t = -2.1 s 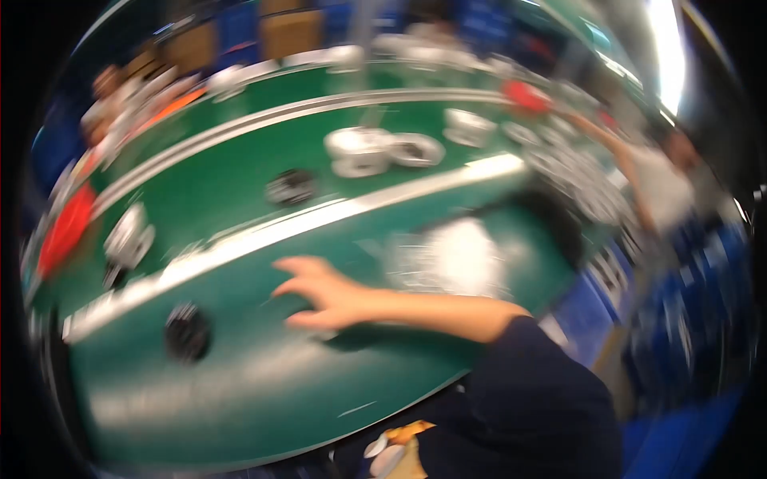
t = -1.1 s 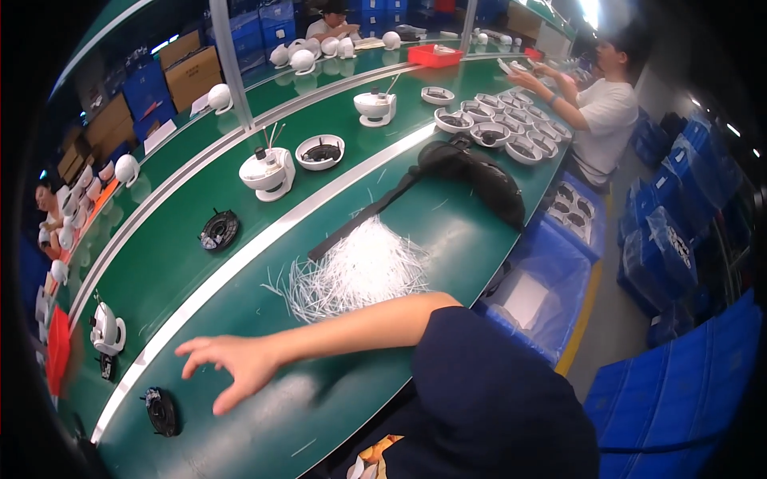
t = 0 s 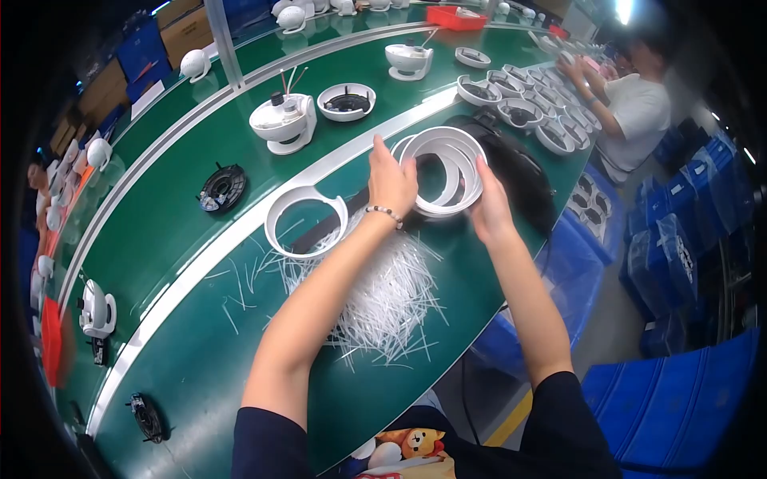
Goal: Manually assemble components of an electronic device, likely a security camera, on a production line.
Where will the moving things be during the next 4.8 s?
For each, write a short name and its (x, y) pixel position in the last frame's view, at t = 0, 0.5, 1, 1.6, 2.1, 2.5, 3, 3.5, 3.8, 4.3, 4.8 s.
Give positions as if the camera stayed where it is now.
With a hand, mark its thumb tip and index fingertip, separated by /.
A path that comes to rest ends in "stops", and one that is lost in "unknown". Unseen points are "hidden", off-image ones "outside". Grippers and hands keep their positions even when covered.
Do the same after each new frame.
stack of white plastic rings: (439, 171) (403, 177) stops
white plastic ring: (306, 222) (306, 222) (317, 135) (414, 149) hidden hidden hidden hidden hidden hidden hidden
black round circuit module: (223, 188) (223, 188) (223, 188) (223, 188) (288, 150) (123, 411) (137, 446) stops
black round circuit module: (99, 350) (99, 350) (99, 350) (99, 350) (99, 350) (99, 350) (157, 267) (124, 349) (124, 364) (120, 380) (120, 380)
left hand: (410, 156)/(385, 144) (320, 159)/(311, 139) (288, 144)/(287, 141) (391, 155)/(376, 147) (268, 181)/(263, 176) (139, 423)/(127, 419) outside unknown
right hand: (482, 156)/(463, 156) (482, 152)/(477, 144) (473, 149)/(485, 113) (434, 154)/(446, 123) (430, 176)/(436, 124) (188, 326)/(166, 314) (136, 301)/(133, 294) (129, 373)/(126, 372) (118, 368)/(114, 369) (117, 400)/(109, 403) (123, 389)/(120, 384)

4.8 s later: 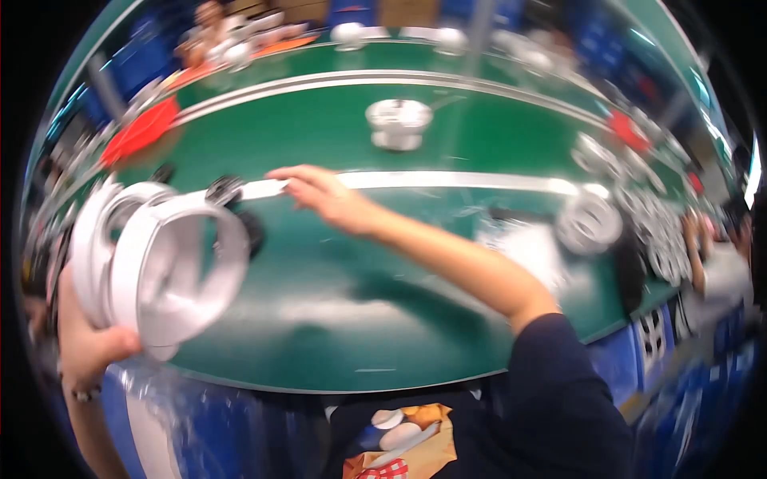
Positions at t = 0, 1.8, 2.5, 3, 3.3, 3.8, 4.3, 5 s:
stack of white plastic rings: (159, 266) hidden (612, 265) stops
stack of white plastic rings: hidden outside (209, 444) (414, 240) (517, 133) (544, 185) (533, 175) (533, 175)
left hand: (134, 337)/(115, 246) outside (136, 242)/(139, 211) unknown
right hand: (303, 176)/(283, 173) (489, 236)/(508, 179) (388, 299)/(386, 280) (475, 238)/(473, 197) (531, 201)/(508, 197) (560, 240)/(541, 218) (568, 273)/(569, 229) (400, 317)/(375, 279)

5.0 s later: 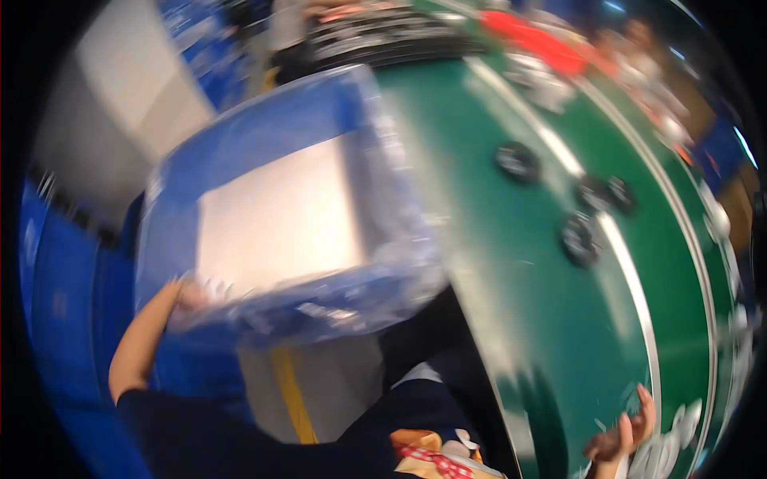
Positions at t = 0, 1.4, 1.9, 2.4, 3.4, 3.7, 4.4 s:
stack of white plastic rings: (206, 291) (681, 393) (690, 397) (712, 329) (711, 348) (708, 386) (670, 410)
left hand: (216, 300)/(209, 300) (677, 356)/(673, 364) (681, 375)/(680, 385) (688, 284)/(696, 294) (683, 304)/(687, 312) (686, 344)/(688, 351) (645, 384)/(652, 367)
right hand: (593, 450)/(622, 426) outside (596, 448)/(610, 441) (639, 360)/(655, 362) (621, 391)/(641, 391) (596, 386)/(622, 377) (624, 407)/(646, 398)

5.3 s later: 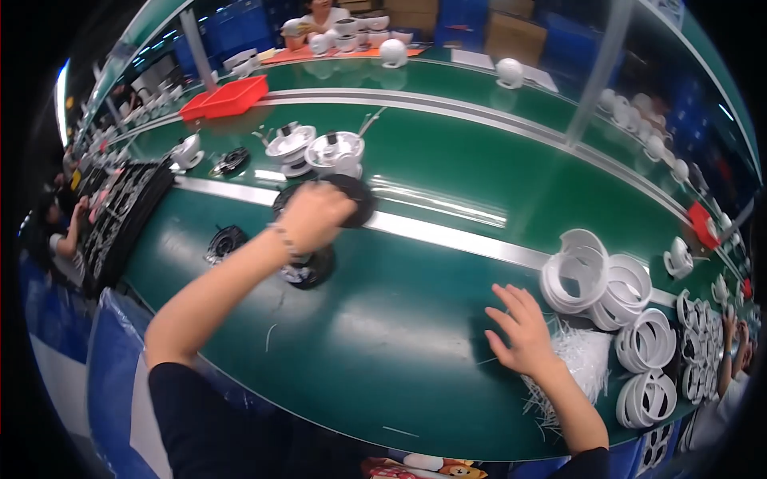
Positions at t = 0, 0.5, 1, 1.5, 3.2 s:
black round circuit module: (288, 199) (288, 199) (288, 199) (268, 196) (182, 195)
black round circuit module: (345, 200) (261, 263) (239, 264) stops
black round circuit module: (231, 160) (231, 160) (231, 160) (231, 160) (249, 158)
white plastic ring: hidden hidden hidden (559, 239) (336, 245)
left hand: (332, 222)/(344, 210) (249, 286)/(250, 266) (249, 211)/(241, 201) (259, 193)/(255, 185) (244, 158)/(243, 159)
right hand: (493, 333)/(493, 312) (419, 330)/(411, 306) (410, 337)/(405, 318) (583, 232)/(594, 236) (320, 284)/(358, 207)

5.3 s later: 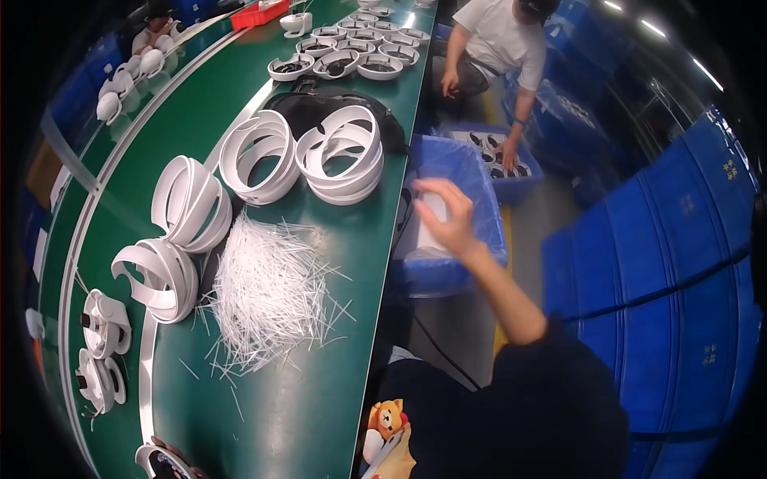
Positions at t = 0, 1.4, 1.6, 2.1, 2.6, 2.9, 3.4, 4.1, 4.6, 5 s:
black round circuit module: (168, 465) (184, 448) (181, 465) (174, 466) (177, 460) (182, 469) outside outside stops
white plastic ring: (161, 461) (190, 429) (183, 452) (177, 438) (178, 446) (182, 460) outside outside stops
left hand: (145, 445)/(143, 399) outside/(147, 435) outside/(152, 452) outside/(151, 440) outside/(150, 439) outside/(153, 453) outside unknown
right hand: (418, 237)/(425, 205) outside/(132, 420) outside/(125, 434) outside/(131, 410) outside/(127, 424) outside/(136, 448) outside unknown

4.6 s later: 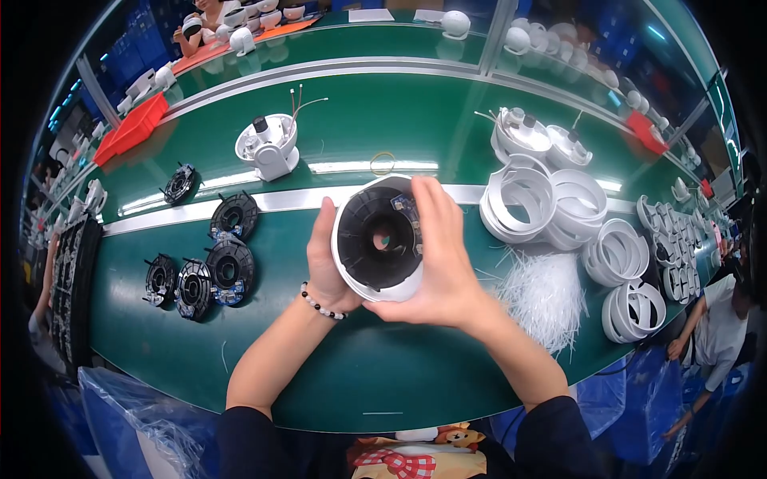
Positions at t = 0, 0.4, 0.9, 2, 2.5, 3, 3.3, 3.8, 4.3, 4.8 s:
black round circuit module: (380, 238) (370, 233) (370, 143) (390, 139) stops
white plastic ring: (381, 239) (368, 233) (369, 142) (390, 141) stops
black round circuit module: (180, 184) (180, 184) (180, 184) (203, 178) (262, 184) (288, 203) (299, 204) stops
white plastic ring: hidden hidden hidden (304, 284) (297, 194) (284, 200) (297, 197) (301, 199) (298, 197) (294, 201)
left hand: (315, 194)/(392, 192) (326, 219)/(372, 202) (338, 132)/(358, 128) (185, 169)/(173, 163) (248, 159)/(244, 147) (240, 171)/(297, 168) (257, 183)/(300, 168) (266, 189)/(302, 174) (247, 175)/(306, 168) (244, 181)/(307, 170)
right hand: (384, 295)/(424, 180) (346, 289)/(421, 190) (477, 173)/(506, 141) (304, 332)/(308, 241) (266, 230)/(341, 158) (262, 246)/(329, 149) (269, 238)/(338, 155) (288, 252)/(322, 152) (285, 252)/(337, 145) (281, 249)/(327, 151)

